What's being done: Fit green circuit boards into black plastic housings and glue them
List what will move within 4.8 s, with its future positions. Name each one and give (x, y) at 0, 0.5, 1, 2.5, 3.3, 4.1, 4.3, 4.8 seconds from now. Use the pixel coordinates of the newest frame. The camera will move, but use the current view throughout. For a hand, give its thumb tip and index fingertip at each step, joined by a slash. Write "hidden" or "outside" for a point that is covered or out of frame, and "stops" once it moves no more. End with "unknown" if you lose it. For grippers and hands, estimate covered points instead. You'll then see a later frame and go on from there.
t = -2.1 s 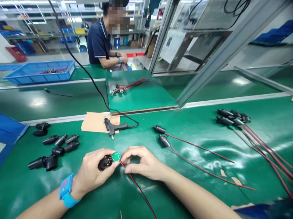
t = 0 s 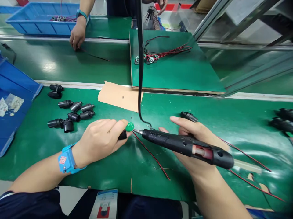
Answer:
black hot glue gun: (185, 146) (178, 146) (178, 146) (134, 107) stops
black plastic housing: (122, 134) (122, 135) (122, 135) (132, 138) (133, 141) (137, 135) stops
green circuit board with wires: (130, 127) (130, 127) (130, 127) (143, 132) (140, 137) (138, 134) (137, 133) (135, 132)
left hand: (129, 133)/(125, 126) (129, 132)/(125, 126) (129, 132)/(125, 127) (134, 144)/(136, 142) (134, 145)/(134, 144) (137, 140)/(141, 128) (135, 137)/(140, 126) (136, 133)/(140, 131)
right hand: (164, 128)/(169, 120) (172, 129)/(165, 118) (173, 132)/(165, 121) (149, 137)/(145, 135) (147, 141)/(141, 139) (149, 140)/(142, 137) (149, 143)/(141, 136) (146, 143)/(137, 136)

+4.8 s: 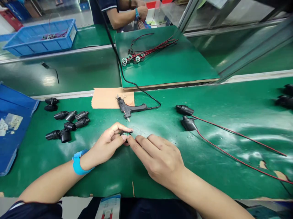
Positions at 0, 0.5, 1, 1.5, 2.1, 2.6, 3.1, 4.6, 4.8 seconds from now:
black plastic housing: (125, 137) (123, 135) (127, 138) (126, 139) (170, 136) (179, 112) (182, 111) stops
green circuit board with wires: (126, 134) (123, 135) (128, 140) (128, 140) (181, 143) hidden hidden (184, 117) hidden
green circuit board with wires: hidden hidden hidden hidden hidden hidden hidden (137, 137) (140, 143)
left hand: (127, 135)/(133, 133) (125, 137)/(126, 129) (129, 141)/(131, 128) (129, 147)/(133, 131) (178, 147)/(173, 130) (188, 124)/(182, 105) (133, 57)/(127, 53) (133, 152)/(128, 143) (137, 155)/(130, 143)
right hand: (137, 144)/(129, 138) (134, 145)/(127, 143) (130, 143)/(129, 134) (129, 150)/(126, 140) (241, 166)/(228, 157) (194, 113)/(198, 107) (201, 116)/(198, 111) (139, 142)/(132, 138) (136, 155)/(131, 141)

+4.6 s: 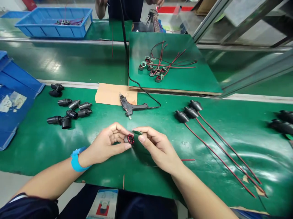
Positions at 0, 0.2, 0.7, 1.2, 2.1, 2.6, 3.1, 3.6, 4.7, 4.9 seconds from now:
green circuit board with wires: (137, 133) (139, 138) (145, 135) (150, 132) (133, 135) (134, 134) (133, 138) (134, 141) (128, 134) (127, 134)
black plastic housing: (84, 113) (84, 113) (83, 112) (105, 119) (123, 137) (124, 137) (126, 139) (126, 141) (117, 136) (116, 136)
left hand: (131, 146)/(127, 136) (134, 148)/(129, 137) (85, 113)/(77, 105) (105, 122)/(104, 115) (127, 140)/(130, 132) (130, 145)/(130, 133) (132, 144)/(132, 135) (131, 144)/(133, 137) (130, 139)/(127, 130) (128, 139)/(125, 131)
right hand: (139, 137)/(132, 133) (134, 148)/(131, 136) (140, 142)/(138, 134) (142, 139)/(141, 131) (129, 142)/(130, 130) (134, 136)/(132, 133) (132, 141)/(130, 131) (130, 144)/(131, 129) (131, 141)/(130, 139) (130, 138)/(134, 139)

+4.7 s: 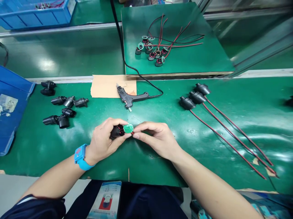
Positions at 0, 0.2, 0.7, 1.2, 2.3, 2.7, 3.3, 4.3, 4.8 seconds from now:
black hot glue gun: (128, 99) (128, 99) (130, 102) (174, 125) (147, 126) (131, 98) stops
green circuit board with wires: (128, 128) (127, 129) (118, 121) (118, 122) (118, 125) (117, 125) (124, 120) (122, 129) (122, 127)
black plastic housing: (117, 131) (115, 132) (109, 125) (110, 128) (110, 132) (107, 131) (115, 130) (115, 131) (119, 127)
left hand: (130, 134)/(126, 124) (128, 134)/(125, 125) (118, 124)/(115, 117) (120, 128)/(116, 118) (120, 130)/(114, 122) (119, 130)/(115, 122) (119, 134)/(121, 126) (125, 133)/(116, 110) (124, 131)/(128, 121)
right hand: (132, 136)/(131, 134) (130, 132)/(135, 133) (142, 103)/(133, 95) (154, 116)/(159, 99) (152, 117)/(146, 103) (137, 103)/(135, 90) (130, 124)/(129, 123) (132, 131)/(125, 128) (134, 136)/(126, 128)

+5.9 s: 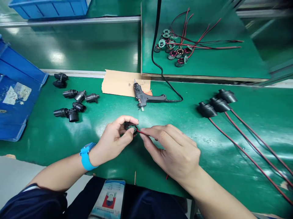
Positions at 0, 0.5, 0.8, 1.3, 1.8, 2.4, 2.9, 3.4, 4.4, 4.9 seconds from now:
green circuit board with wires: (132, 130) (135, 130) (136, 134) (128, 127) (174, 135) hidden hidden hidden hidden hidden
black plastic housing: (130, 128) (133, 130) (133, 135) (124, 125) (168, 131) (206, 110) stops
green circuit board with wires: hidden hidden hidden hidden hidden hidden (203, 77) (142, 132) hidden hidden
left hand: (133, 130)/(137, 124) (140, 140)/(146, 127) (140, 142)/(147, 129) (129, 127)/(133, 122) (172, 140)/(175, 129) (197, 58)/(195, 47) (213, 85)/(206, 82) (140, 139)/(130, 123) unknown
right hand: (144, 133)/(142, 133) (145, 135)/(138, 131) (143, 138)/(138, 139) (142, 139)/(142, 132) (206, 152)/(201, 147) (235, 154)/(238, 145) (235, 155)/(241, 146) (148, 141)/(143, 130) unknown

